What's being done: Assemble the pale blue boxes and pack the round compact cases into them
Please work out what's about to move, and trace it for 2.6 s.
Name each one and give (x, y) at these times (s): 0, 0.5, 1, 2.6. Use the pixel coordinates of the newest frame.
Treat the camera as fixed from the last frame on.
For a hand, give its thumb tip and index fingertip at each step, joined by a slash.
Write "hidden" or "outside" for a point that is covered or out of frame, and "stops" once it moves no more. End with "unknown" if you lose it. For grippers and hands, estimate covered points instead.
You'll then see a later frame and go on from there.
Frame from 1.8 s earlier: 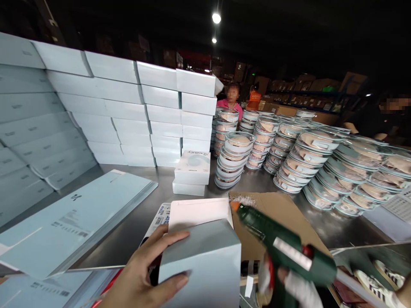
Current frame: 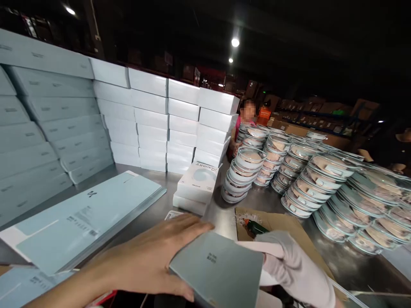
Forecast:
green hot glue gun: (257, 229) (257, 229) (257, 229) (292, 243)
pale blue box: (218, 269) (222, 259) (224, 251) (208, 240)
round clear compact case: (250, 157) (258, 148) (261, 208) hidden

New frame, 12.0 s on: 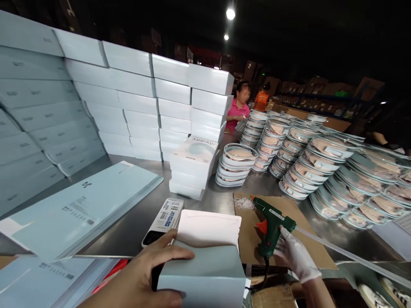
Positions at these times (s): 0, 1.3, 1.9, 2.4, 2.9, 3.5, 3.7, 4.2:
green hot glue gun: (272, 222) (268, 218) (268, 218) (268, 218) (268, 218) (274, 221) (275, 224) (296, 197)
pale blue box: (202, 269) (225, 258) (187, 224) (217, 233) (211, 228) (205, 226) stops
round clear compact case: (240, 155) (240, 155) (243, 146) (231, 172) (212, 210) hidden hidden hidden
left hand: (169, 299)/(182, 254) (195, 277)/(206, 215) (163, 241)/(180, 220) (199, 244)/(204, 200) (178, 238)/(194, 205) (191, 222)/(198, 204) (189, 226)/(197, 204) (190, 219)/(196, 200)
right hand: (277, 221)/(274, 233) (258, 261)/(251, 256) (249, 141)/(250, 144) unknown

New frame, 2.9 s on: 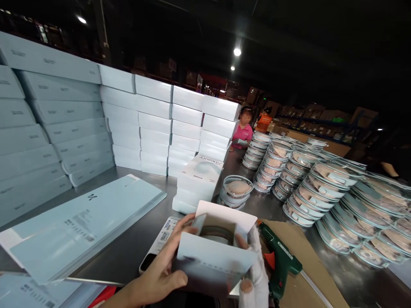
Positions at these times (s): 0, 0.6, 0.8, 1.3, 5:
green hot glue gun: (281, 259) (280, 253) (280, 256) (295, 227) hidden
pale blue box: (215, 257) (213, 252) (213, 250) (215, 254) (205, 159)
left hand: (184, 268)/(198, 229) (195, 248)/(202, 228) (193, 253)/(201, 228) (193, 244)/(200, 223) (125, 188)/(122, 183)
right hand: (240, 276)/(238, 229) (273, 264)/(285, 275) (274, 264)/(280, 280) (279, 233)/(272, 218) (212, 181)/(219, 159)

